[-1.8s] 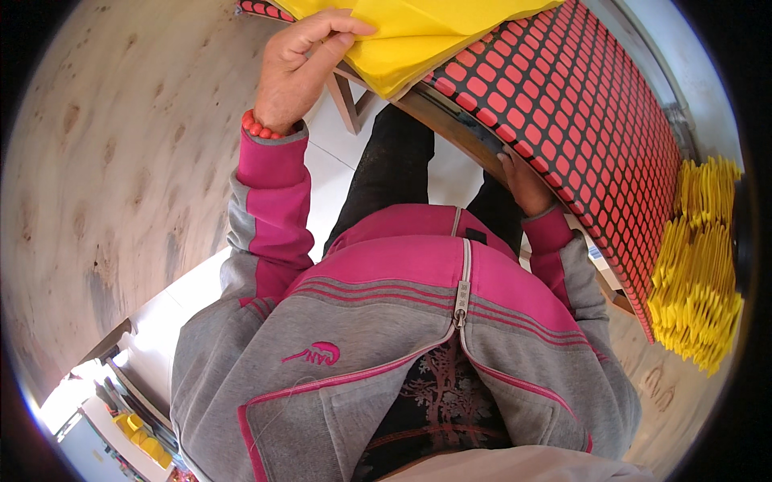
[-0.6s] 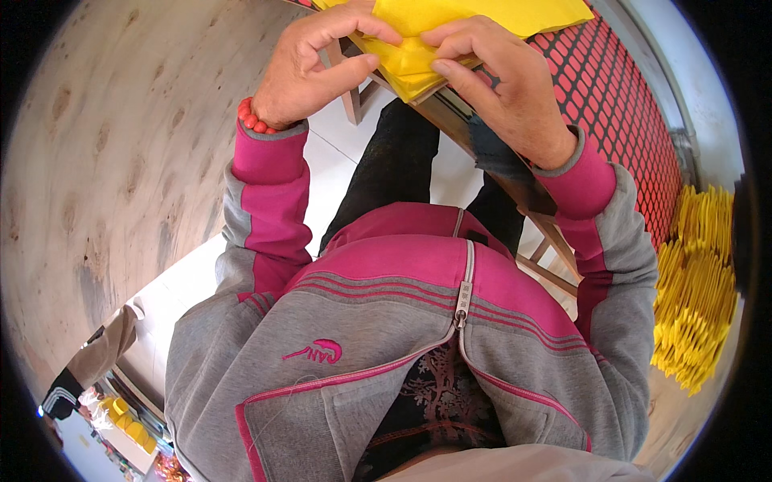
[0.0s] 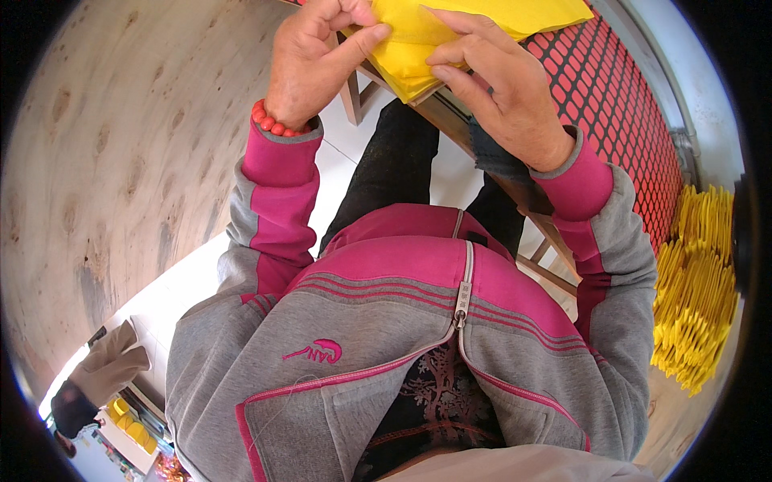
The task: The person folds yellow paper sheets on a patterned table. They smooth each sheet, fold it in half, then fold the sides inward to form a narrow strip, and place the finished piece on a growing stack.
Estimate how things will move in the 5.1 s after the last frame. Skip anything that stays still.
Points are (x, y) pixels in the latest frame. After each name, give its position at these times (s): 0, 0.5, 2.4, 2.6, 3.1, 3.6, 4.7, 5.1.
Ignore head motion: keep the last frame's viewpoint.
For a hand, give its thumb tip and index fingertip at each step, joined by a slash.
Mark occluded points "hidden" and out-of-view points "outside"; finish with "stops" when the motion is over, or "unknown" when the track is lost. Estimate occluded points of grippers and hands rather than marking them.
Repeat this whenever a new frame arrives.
left hand: (369, 38)/(367, 25) (371, 47)/(378, 35) (370, 48)/(374, 37) (367, 37)/(366, 26) (370, 46)/(378, 37) (371, 42)/(374, 32) (373, 54)/(380, 41) (382, 48)/(381, 44)
right hand: (444, 73)/(446, 62) (443, 65)/(449, 49) (443, 67)/(451, 52) (443, 69)/(454, 52) (444, 65)/(453, 53) (437, 79)/(445, 69) (440, 72)/(448, 62) (443, 65)/(455, 44)

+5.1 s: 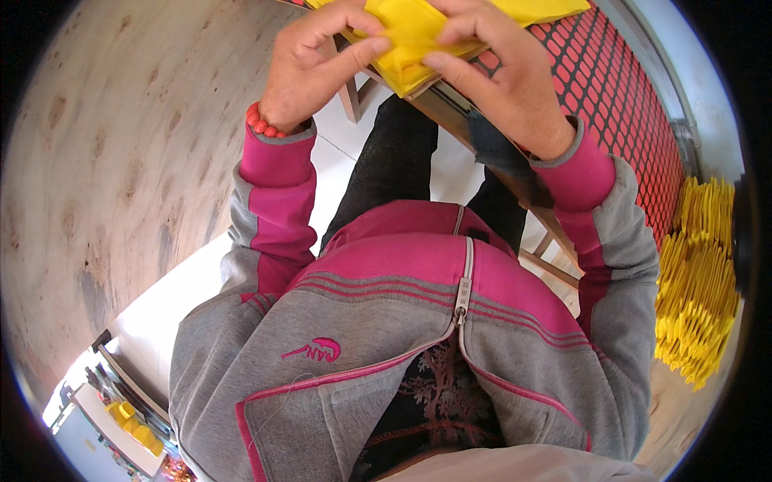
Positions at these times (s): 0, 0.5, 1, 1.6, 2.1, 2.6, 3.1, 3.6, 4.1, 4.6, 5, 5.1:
stack of yellow paper sheets: (425, 20) (419, 57) (428, 35) (426, 14) (423, 17) (426, 15) (420, 18) stops
left hand: (376, 43)/(375, 39) (352, 22)/(349, 16) (360, 28)/(388, 21) (363, 40)/(380, 37) (378, 46)/(376, 46) (368, 39)/(374, 39) (366, 33)/(369, 31) (366, 28)/(369, 25) (357, 31)/(366, 24) (364, 45)/(369, 26) (372, 27)/(367, 28) (371, 23)/(365, 20)
right hand: (438, 58)/(449, 37) (479, 181)/(481, 164) (496, 180)/(505, 163) (433, 69)/(428, 50) (434, 64)/(436, 53) (434, 61)/(436, 48) (435, 64)/(450, 36) (436, 62)/(444, 50) (433, 60)/(444, 48) (432, 57)/(445, 45) (441, 68)/(443, 51) (434, 70)/(435, 56)

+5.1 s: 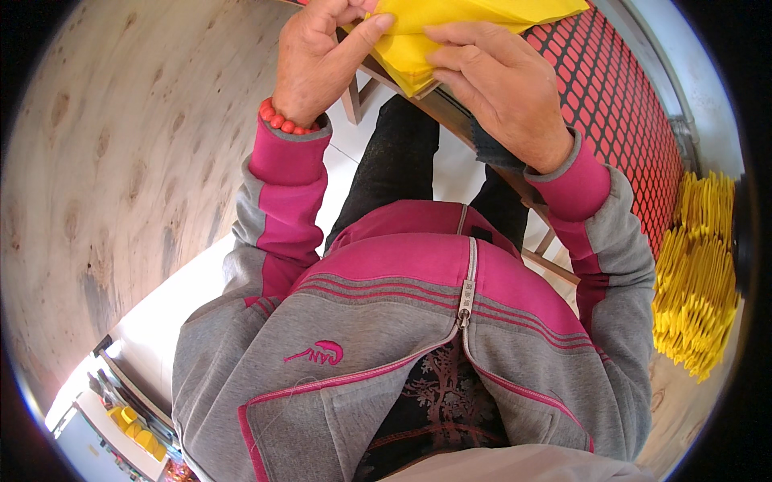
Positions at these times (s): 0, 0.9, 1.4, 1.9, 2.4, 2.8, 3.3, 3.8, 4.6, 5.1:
stack of yellow paper sheets: (428, 17) (425, 22) (427, 22) (429, 21) (435, 26) (437, 19) (445, 18) (423, 28) stops
left hand: (380, 22)/(373, 20) (380, 24)/(377, 21) (370, 36)/(390, 33) (369, 54)/(382, 37) (371, 26)/(367, 16) (364, 19)/(353, 10) (372, 31)/(388, 27) (368, 35)/(385, 35) (380, 43)/(384, 38) (376, 27)/(371, 22)
right hand: (443, 69)/(444, 56) (445, 64)/(458, 56) (443, 65)/(450, 54) (444, 62)/(455, 55) (456, 179)/(456, 163) (502, 172)/(503, 157) (495, 174)/(503, 164) (448, 73)/(455, 59) (442, 67)/(453, 53) (440, 66)/(450, 55)

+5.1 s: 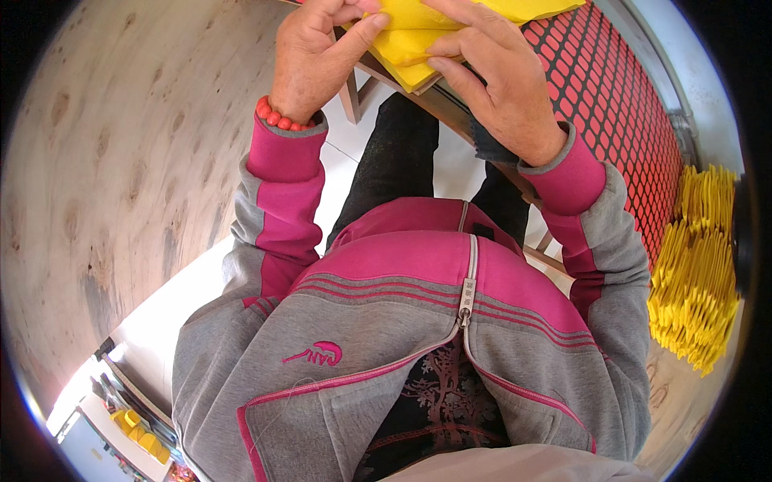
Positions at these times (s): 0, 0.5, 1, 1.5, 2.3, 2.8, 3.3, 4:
stack of yellow paper sheets: (420, 19) (427, 18) (428, 17) (427, 19) (432, 20) (439, 16) (439, 18) (427, 14)
left hand: (377, 24)/(371, 18) (384, 32)/(382, 31) (363, 25)/(372, 21) (373, 34)/(385, 30) (388, 41)/(387, 31) (377, 24)/(375, 22) (364, 20)/(370, 21) (373, 30)/(387, 30)
right hand: (441, 62)/(451, 50) (443, 58)/(460, 43) (442, 56)/(454, 41) (440, 62)/(446, 46) (450, 59)/(466, 48) (482, 169)/(486, 153) (496, 161)/(500, 147) (447, 59)/(445, 46)

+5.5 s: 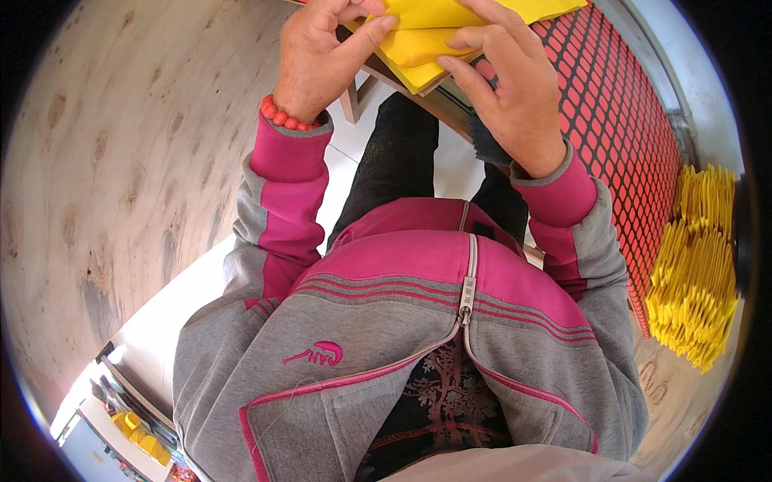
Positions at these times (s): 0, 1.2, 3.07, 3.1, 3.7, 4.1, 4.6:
left hand: (385, 26)/(376, 20) (389, 35)/(388, 33) (392, 34)/(389, 40) (392, 34)/(389, 40) (393, 44)/(387, 40) (397, 39)/(390, 40) (393, 36)/(383, 35)

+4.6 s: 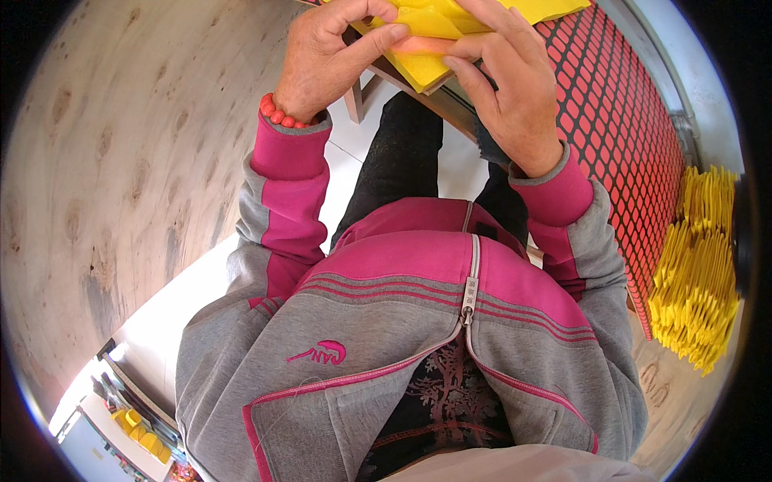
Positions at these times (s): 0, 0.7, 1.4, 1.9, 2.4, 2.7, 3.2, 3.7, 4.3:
stack of yellow paper sheets: (434, 17) (435, 18) (447, 24) (453, 22) (438, 12) (438, 11) (440, 12) (443, 9) outside
left hand: (398, 35)/(388, 34) (397, 32)/(392, 34) (389, 16)/(387, 15) (382, 24)/(391, 23) (380, 28)/(398, 27) (386, 38)/(399, 30) (393, 43)/(400, 30) (394, 38)/(393, 27) (417, 33)/(431, 12)
right hand: (455, 57)/(461, 41) (454, 56)/(468, 50) (503, 153)/(510, 144) (471, 117)/(478, 103) (455, 53)/(462, 47) (455, 53)/(459, 46) (457, 56)/(461, 47) (481, 61)/(488, 35) (451, 99)/(462, 78)

